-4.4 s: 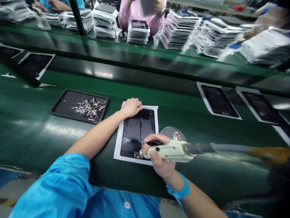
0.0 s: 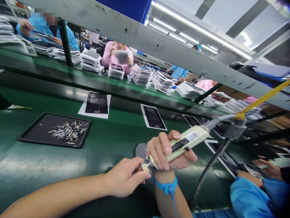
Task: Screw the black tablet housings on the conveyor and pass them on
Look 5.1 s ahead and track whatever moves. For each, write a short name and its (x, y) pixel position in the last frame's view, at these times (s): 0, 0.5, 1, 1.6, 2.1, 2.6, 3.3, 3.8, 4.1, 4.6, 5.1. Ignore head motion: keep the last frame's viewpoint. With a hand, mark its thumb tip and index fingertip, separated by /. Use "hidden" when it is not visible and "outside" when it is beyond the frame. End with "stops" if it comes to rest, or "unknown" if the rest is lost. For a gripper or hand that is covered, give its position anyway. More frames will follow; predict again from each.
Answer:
cream electric screwdriver: (179, 146) (178, 144) (177, 144) (177, 144) (177, 144) (178, 143) (175, 141) (173, 142) (173, 143) (178, 147) (179, 148)
left hand: (149, 174)/(144, 178) (149, 170)/(146, 165) (150, 171)/(146, 166) (150, 172)/(147, 167) (149, 172)/(148, 166) (148, 172)/(147, 168) (150, 172)/(142, 168) (146, 174)/(141, 167) (140, 171)/(138, 162) (139, 172)/(145, 166) (137, 167)/(143, 165)
right hand: (195, 153)/(184, 137) (193, 155)/(179, 137) (193, 153)/(178, 136) (192, 153)/(178, 136) (192, 153)/(177, 137) (191, 152)/(176, 137) (185, 144)/(170, 132) (186, 143)/(170, 131) (187, 144)/(170, 132) (193, 151)/(177, 137) (192, 152)/(176, 138)

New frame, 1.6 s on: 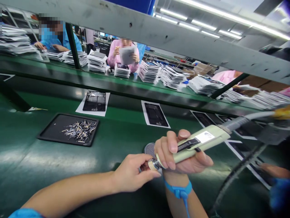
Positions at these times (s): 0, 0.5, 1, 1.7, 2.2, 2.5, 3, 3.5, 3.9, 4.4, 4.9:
black tablet housing on white sheet: (155, 114) (155, 114) (155, 114) (155, 114) (155, 114) (155, 114) (155, 114) (155, 114) (155, 114) (145, 112) (139, 110)
left hand: (160, 175)/(157, 169) (159, 174)/(158, 168) (158, 174)/(157, 170) (160, 175)/(152, 170) (156, 176)/(150, 168) (149, 172)/(147, 163) (148, 174)/(154, 168) (146, 168)/(152, 166) (132, 129)/(132, 130) unknown
right hand: (209, 157)/(191, 137) (209, 156)/(190, 138) (208, 156)/(189, 139) (200, 145)/(182, 132) (202, 145)/(181, 131) (202, 146)/(181, 132) (210, 154)/(190, 139) (210, 155)/(189, 140) (175, 143)/(175, 136) (176, 149)/(177, 143) (175, 147)/(177, 141)

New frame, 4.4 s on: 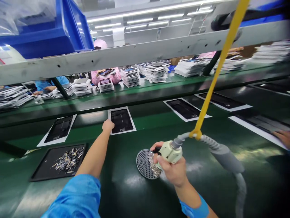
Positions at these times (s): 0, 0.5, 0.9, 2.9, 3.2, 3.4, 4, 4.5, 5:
black tablet housing on white sheet: (113, 126) (115, 124) (116, 193) (120, 201) (120, 201) (120, 201) (120, 201) (121, 198) (121, 196)
right hand: (156, 156)/(155, 148) (157, 152)/(157, 145) (155, 153)/(155, 146) (154, 154)/(155, 152) (153, 153)/(154, 154) (154, 153)/(155, 157) (153, 153)/(153, 148) (152, 153)/(153, 154) (153, 153)/(153, 146)

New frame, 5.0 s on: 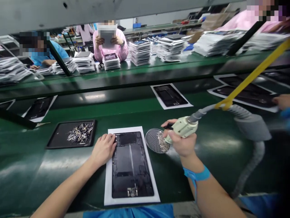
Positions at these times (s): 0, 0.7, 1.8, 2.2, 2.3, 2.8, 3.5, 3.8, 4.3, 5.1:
cream electric screwdriver: (182, 128) (176, 123) (123, 122) (119, 123) (119, 123) (119, 122) (175, 119) (176, 119) (176, 119) (145, 147)
black tablet housing on white sheet: (131, 163) (130, 163) (129, 167) (128, 168) (128, 168) (127, 167) (130, 162) (128, 143) stops
left hand: (115, 141)/(116, 138) (115, 134)/(115, 136) (116, 134)/(116, 138) (116, 134)/(117, 138) (117, 134)/(117, 138) (116, 134)/(118, 137) (128, 131)/(126, 132) (126, 119)/(125, 121) (126, 118)/(125, 120) (128, 119)/(128, 120)
right hand: (166, 129)/(167, 123) (162, 123)/(165, 118) (113, 125)/(115, 119) (110, 126)/(112, 120) (110, 126)/(112, 120) (112, 125)/(114, 118) (162, 118)/(166, 115) (163, 118)/(166, 115) (163, 118)/(166, 114) (136, 151)/(136, 140)

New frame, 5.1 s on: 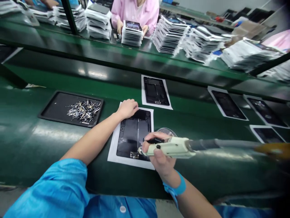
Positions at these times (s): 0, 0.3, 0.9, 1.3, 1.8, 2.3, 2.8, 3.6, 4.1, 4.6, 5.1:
cream electric screwdriver: (169, 148) (161, 152) (194, 142) (203, 132) (199, 129) (195, 128) (191, 126) (194, 125) (197, 127) (197, 127) (193, 127)
black tablet housing on white sheet: (135, 134) (134, 136) (135, 136) (136, 135) (129, 91) (108, 74) stops
black tablet housing on white sheet: (156, 91) (156, 91) (156, 91) (156, 91) (156, 91) (149, 87) (144, 86) (133, 160) (137, 164) stops
left hand: (138, 108)/(136, 109) (138, 109)/(137, 109) (132, 110)/(129, 107) (116, 128)/(111, 131) (104, 80)/(105, 81) (129, 96)/(129, 96) (134, 99)/(134, 101) (127, 194)/(127, 189) (75, 108)/(77, 111) (67, 107)/(71, 107) (112, 122)/(114, 123)
right hand: (156, 149)/(156, 136) (147, 153)/(148, 139) (173, 139)/(176, 129) (185, 127)/(189, 122) (181, 124)/(184, 120) (179, 123)/(182, 119) (177, 123)/(178, 119) (180, 123)/(183, 119) (179, 123)/(178, 126) (179, 123)/(179, 126) (178, 123)/(178, 123)

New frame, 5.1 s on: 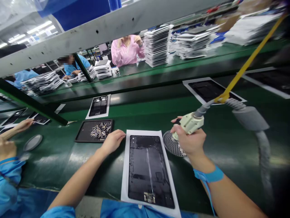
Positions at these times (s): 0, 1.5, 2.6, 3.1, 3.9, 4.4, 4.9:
cream electric screwdriver: (189, 124) (197, 120) (200, 119) (138, 123) (143, 122) (201, 120) (205, 121)
black tablet housing on white sheet: (149, 170) (146, 166) (146, 166) (146, 170) (146, 169) (148, 169) (145, 145)
left hand: (122, 135)/(125, 136) (130, 135)/(131, 137) (131, 135)/(131, 138) (132, 135)/(133, 138) (131, 135)/(133, 138) (138, 135)/(137, 130) (139, 121)/(138, 122)
right hand: (174, 124)/(175, 124) (180, 118)/(183, 115) (184, 117)/(189, 114) (128, 126)/(130, 120) (133, 125)/(137, 117) (181, 120)/(185, 115) (184, 120)/(189, 115)

